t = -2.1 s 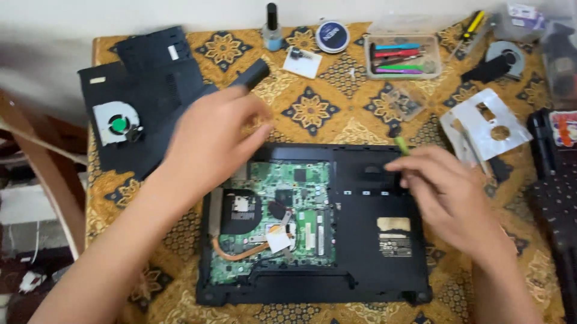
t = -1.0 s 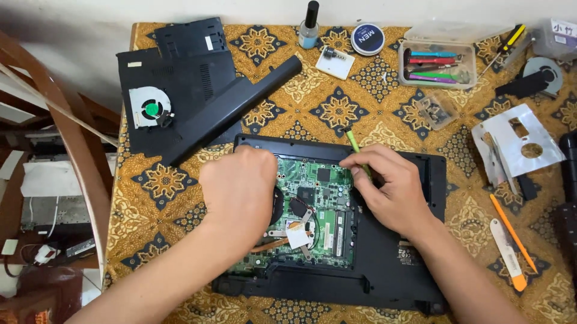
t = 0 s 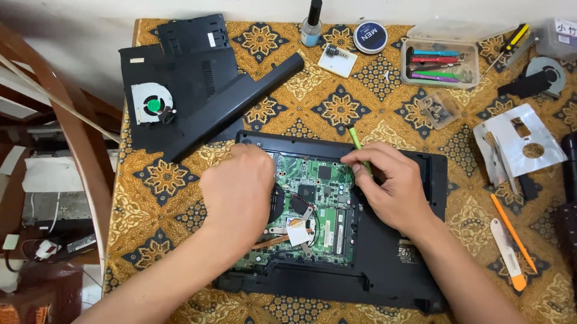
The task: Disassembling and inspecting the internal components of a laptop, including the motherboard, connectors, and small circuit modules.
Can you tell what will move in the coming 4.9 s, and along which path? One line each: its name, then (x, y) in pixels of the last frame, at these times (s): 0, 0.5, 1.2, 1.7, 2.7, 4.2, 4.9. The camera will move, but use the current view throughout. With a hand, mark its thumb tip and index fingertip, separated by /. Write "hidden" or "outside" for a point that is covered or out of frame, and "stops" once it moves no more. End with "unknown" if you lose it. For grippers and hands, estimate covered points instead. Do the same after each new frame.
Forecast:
green precision screwdriver: (358, 145) (358, 143) (325, 158) (333, 160) (325, 169) (324, 165) (433, 147)
small wireless card: (262, 160) (255, 158) (299, 171) (312, 174) (313, 184) (311, 180) (409, 159)
thin black antenna cable: hidden hidden hidden hidden hidden (289, 159) (277, 156)
left hand: (245, 171)/(247, 174) (262, 175)/(243, 150) (297, 181)/(299, 153) (307, 183)/(305, 170) (302, 187)/(309, 186) (297, 190)/(307, 188) (264, 213)/(267, 206)
right hand: (359, 161)/(344, 159) (360, 162)/(346, 159) (317, 180)/(311, 176) (318, 178)/(320, 181) (323, 184)/(313, 187) (316, 180)/(315, 186) (408, 165)/(411, 155)

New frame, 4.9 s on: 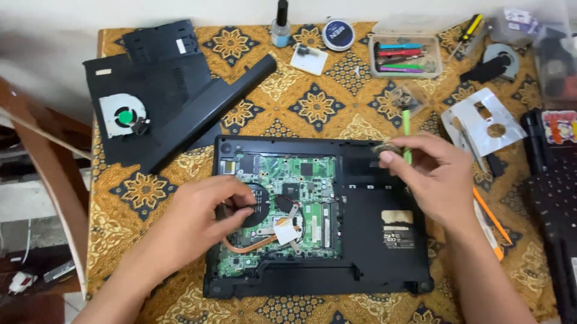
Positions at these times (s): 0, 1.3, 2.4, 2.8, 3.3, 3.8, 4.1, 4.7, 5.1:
green precision screwdriver: (407, 135) (414, 227) (391, 245) (575, 82) (539, 48) (432, 117) (339, 178) (329, 179) (307, 187)
small wireless card: (386, 148) (370, 239) (352, 237) (521, 89) hidden hidden hidden hidden hidden
thin black antenna cable: (261, 157) (261, 157) (261, 157) (261, 157) (261, 157) (261, 157) (277, 190) (279, 195) (290, 196)
left hand: (250, 215)/(253, 208) (340, 245)/(357, 220) (338, 240)/(343, 229) (263, 215)/(260, 191) (249, 203)/(254, 181) (251, 198)/(256, 182) (260, 186)/(273, 178) (273, 192)/(267, 194) (278, 191)/(273, 188)
right hand: (385, 154)/(387, 144) (385, 248)/(383, 227) (365, 255)/(369, 252) (520, 85)/(545, 90) (506, 53)/(514, 49) (463, 113)/(447, 103) (331, 210)/(323, 192) (324, 205)/(311, 191) (305, 212)/(298, 202)

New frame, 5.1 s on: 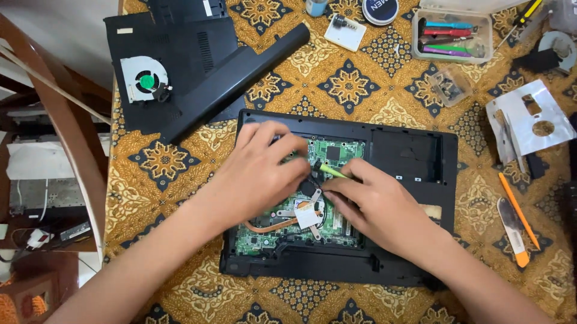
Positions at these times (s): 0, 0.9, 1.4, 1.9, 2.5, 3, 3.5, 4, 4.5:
green precision screwdriver: (334, 172) (322, 163) (320, 166) (311, 140) (353, 174) (343, 178) (364, 192) (358, 174) (357, 175)
thin black antenna cable: (315, 180) (310, 180) (311, 180) (309, 170) (297, 170) (315, 181) (320, 187) (322, 179) (324, 174)
left hand: (304, 173)/(300, 170) (304, 195)/(297, 185) (300, 197)/(298, 187) (302, 186)/(302, 178) (284, 174)/(271, 180) (280, 172)/(285, 159) (287, 169)/(283, 163) (287, 238)/(276, 209) (244, 160)/(226, 178)
right hand: (329, 197)/(322, 187) (327, 197)/(334, 189) (335, 194)/(336, 188) (320, 165)/(321, 163) (332, 212)/(340, 191) (324, 205)/(330, 202) (349, 222)/(355, 224) (328, 196)/(342, 192) (339, 198)/(349, 201)

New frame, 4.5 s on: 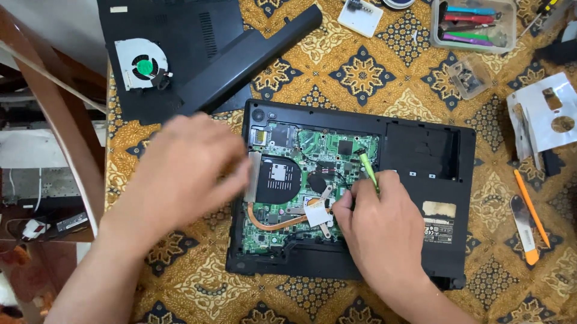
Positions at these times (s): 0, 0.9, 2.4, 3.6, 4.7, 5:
green precision screwdriver: (369, 171) (411, 208) (403, 193) (368, 184) (357, 190) (363, 189)
left hand: (252, 157)/(232, 175) (277, 240)/(268, 211) (273, 200)/(258, 202) (241, 158)/(249, 155) (234, 158)/(255, 152) (251, 170)/(263, 160)
right hand: (349, 195)/(360, 198) (363, 235)/(373, 211) (408, 212)/(401, 208) (360, 196)/(388, 175) (351, 203)/(379, 178) (348, 201)/(381, 171)

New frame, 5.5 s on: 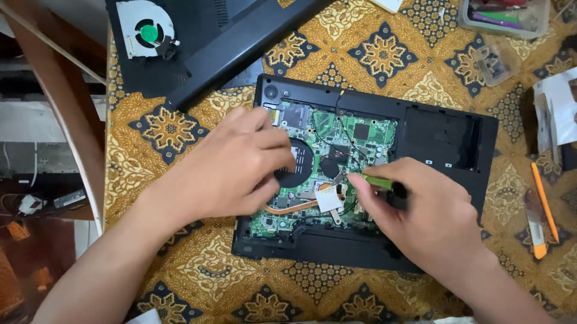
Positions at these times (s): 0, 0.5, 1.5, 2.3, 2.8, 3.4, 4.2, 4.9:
green precision screwdriver: (380, 184) hidden hidden hidden hidden hidden (374, 182) (451, 205)
left hand: (277, 176)/(284, 168) (266, 172)/(274, 169) (235, 133)/(260, 132) (245, 121)/(266, 123) (246, 125)/(269, 123) (241, 126)/(268, 124) (294, 161)/(299, 153) (334, 170)/(332, 174)
right hand: (354, 188)/(363, 178) (390, 196)/(385, 210) (402, 217)/(368, 206) (356, 200)/(389, 209) (399, 206)/(371, 206) (407, 199)/(366, 206) (393, 193)/(380, 188) (442, 220)/(438, 200)

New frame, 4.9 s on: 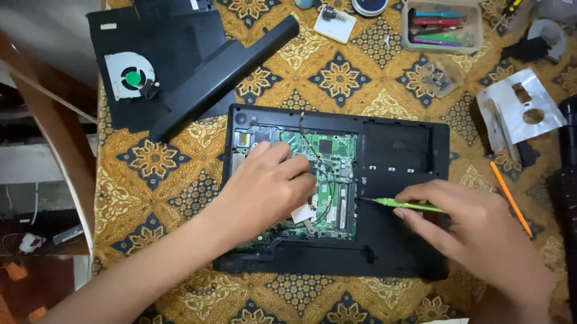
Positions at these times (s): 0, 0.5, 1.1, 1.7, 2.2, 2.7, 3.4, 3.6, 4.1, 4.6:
green precision screwdriver: (410, 205) (435, 200) (441, 188) (448, 187) (454, 179) (440, 182) (350, 234) (343, 236) (340, 237) (339, 237)
small piece of black tape: hidden hidden (322, 124) hidden hidden (334, 37) stops
left hand: (303, 182)/(301, 186) (307, 179)/(299, 190) (335, 112)/(327, 121) (339, 29)/(330, 40) (337, 44)/(327, 60) (308, 99)/(301, 113) (271, 228)/(253, 216) (270, 227)/(256, 219) (270, 225)/(259, 220) (270, 226)/(261, 219)
right hand: (404, 220)/(399, 202) (431, 210)/(425, 191) (432, 194)/(431, 182) (435, 193)/(436, 178) (441, 183)/(444, 171) (429, 187)/(427, 175) (339, 240)/(341, 240) (335, 242)/(339, 244) (333, 242)/(340, 243) (331, 247)/(340, 246)

